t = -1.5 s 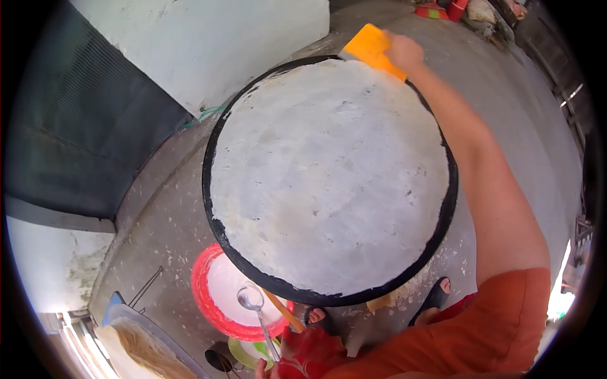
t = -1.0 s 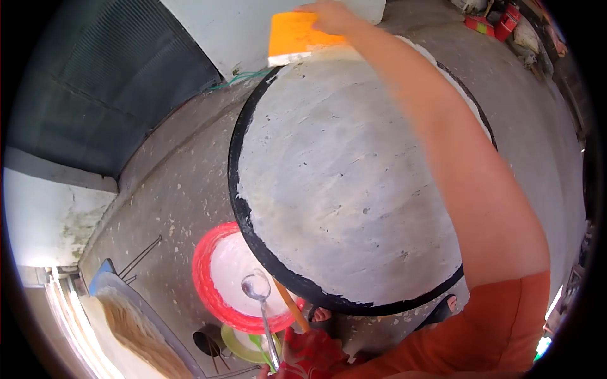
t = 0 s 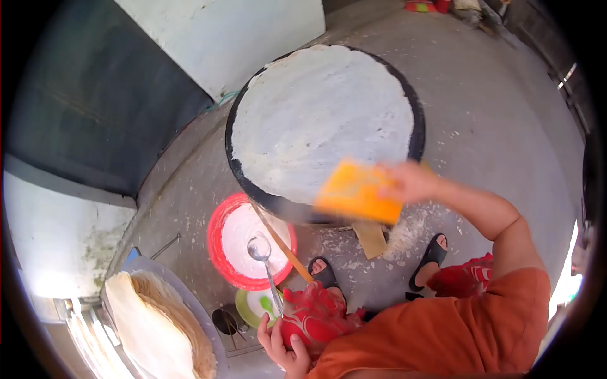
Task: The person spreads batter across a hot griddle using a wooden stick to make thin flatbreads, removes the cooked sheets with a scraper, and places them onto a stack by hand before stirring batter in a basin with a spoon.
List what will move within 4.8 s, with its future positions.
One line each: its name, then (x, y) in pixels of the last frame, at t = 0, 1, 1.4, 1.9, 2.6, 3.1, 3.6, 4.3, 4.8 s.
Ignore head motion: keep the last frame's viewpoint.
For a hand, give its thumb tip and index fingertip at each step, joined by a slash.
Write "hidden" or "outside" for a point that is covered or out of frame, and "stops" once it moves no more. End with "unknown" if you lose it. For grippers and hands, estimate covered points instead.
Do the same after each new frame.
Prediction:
orange scraper with metal blade: (358, 194) (380, 235) (366, 214) (327, 214) (358, 247) (396, 237) (270, 218) hidden (215, 364)
thin round flatbread: (321, 121) (321, 121) (318, 115) (319, 108) (317, 127) (306, 163) (174, 249) (52, 289) (153, 340)
left hand: (298, 334)/(279, 319) (312, 263)/(306, 244) (315, 195)/(315, 193) (304, 156)/(302, 154) (310, 214)/(314, 203) (256, 230)/(254, 226) (84, 344)/(81, 346) unknown
right hand: (380, 195)/(375, 174) (407, 245)/(403, 234) (393, 223)/(383, 216) (349, 215)/(343, 212) (390, 245)/(378, 238) (426, 231)/(411, 218) (219, 153)/(203, 76) unknown

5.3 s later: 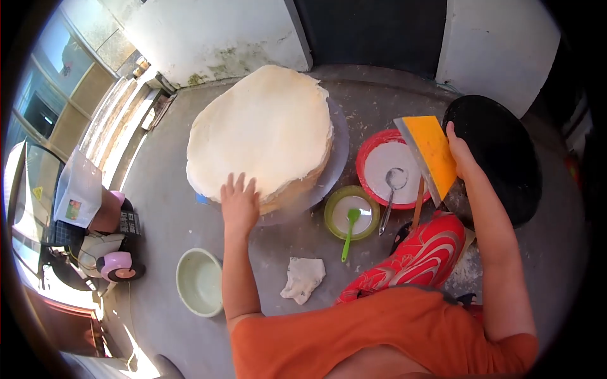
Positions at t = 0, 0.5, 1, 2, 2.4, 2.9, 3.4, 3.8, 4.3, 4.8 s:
orange scraper with metal blade: (429, 157) (396, 173) (371, 143) (317, 104) (320, 104) (344, 112) stops
long flat wooden stick: (420, 194) (420, 194) (420, 194) (420, 194) (423, 186) (433, 178) (492, 171) (518, 215) (541, 218) (555, 256)
left hand: (257, 194)/(252, 180) (298, 188)/(283, 174) (364, 187)/(362, 174) (310, 109)/(310, 109) (314, 107)/(308, 111) (395, 203)/(396, 195) (436, 239)/(430, 212) (445, 250)/(445, 223) (451, 256)/(456, 231) (461, 265)/(463, 238)
right hand: (448, 129)/(446, 141) (411, 154)/(404, 161) (391, 152)/(380, 147) (446, 207)/(443, 208) (426, 216)/(426, 219) (420, 205)/(421, 206) (490, 222)/(490, 219) (502, 258)/(509, 246) (523, 269)/(528, 256) (534, 280)/(537, 269)

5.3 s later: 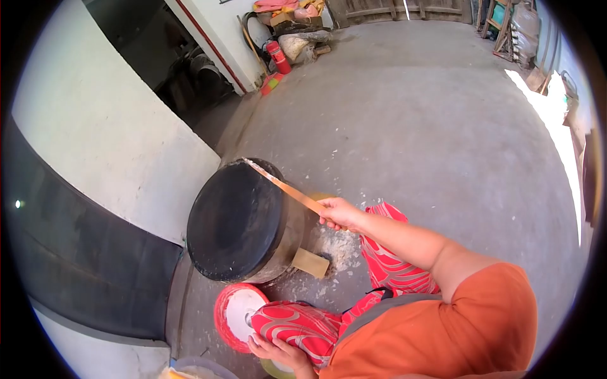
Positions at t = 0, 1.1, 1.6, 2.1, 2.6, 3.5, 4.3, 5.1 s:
long flat wooden stick: (288, 189) (281, 200) (277, 204) (272, 207) (241, 248) (263, 354) (263, 353) (271, 354)
right hand: (319, 213)/(312, 207) (318, 221)/(311, 216) (315, 224)/(308, 219) (314, 225)/(307, 218) (296, 252)/(290, 242) (264, 344)/(263, 342) (264, 338)/(265, 340) (275, 343)/(274, 342)

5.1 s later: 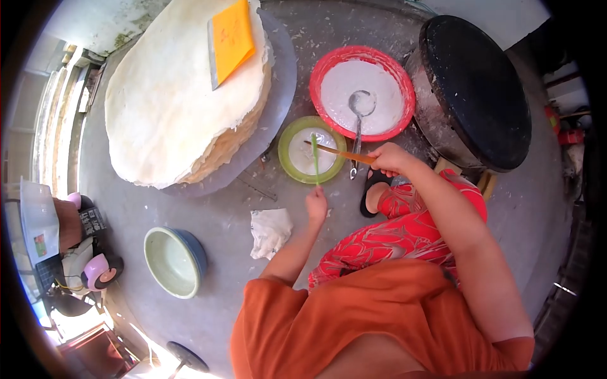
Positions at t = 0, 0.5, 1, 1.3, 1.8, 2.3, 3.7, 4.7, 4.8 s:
long flat wooden stick: (345, 154) (356, 154) (360, 156) (361, 156) (361, 151) (383, 135) (465, 143) stops
small green spatula: (316, 158) (305, 161) (329, 153) (317, 147) (329, 153) (320, 160) (381, 98) (388, 126) (380, 128)
left hand: (319, 188)/(322, 192) (303, 181)/(299, 184) (321, 175)/(320, 182) (318, 167)/(322, 174) (324, 179)/(327, 186) (322, 179)/(314, 180) (372, 118)/(371, 120) (375, 136)/(376, 136) (366, 134)/(368, 133)
right hand: (373, 166)/(366, 158) (381, 162)/(379, 157) (390, 165)/(386, 158) (392, 164)/(388, 158) (392, 163)/(386, 155) (423, 149)/(421, 141) (490, 204)/(491, 203) (488, 198)/(489, 199) (489, 197)/(491, 197)

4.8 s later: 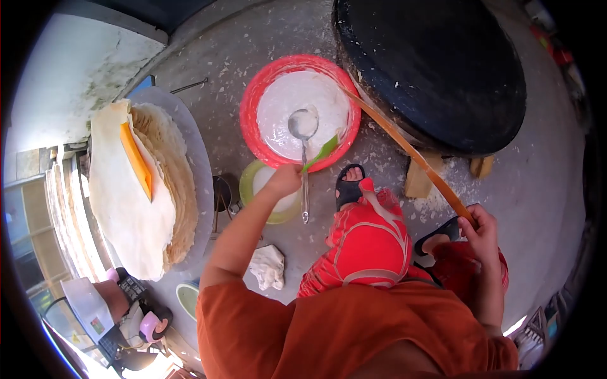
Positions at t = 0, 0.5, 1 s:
long flat wooden stick: (415, 154) (417, 146) (420, 142)
small green spatula: (318, 157) (333, 104) (297, 106)
left hand: (301, 174)/(306, 169) (329, 133)/(329, 131) (297, 113)/(302, 109)

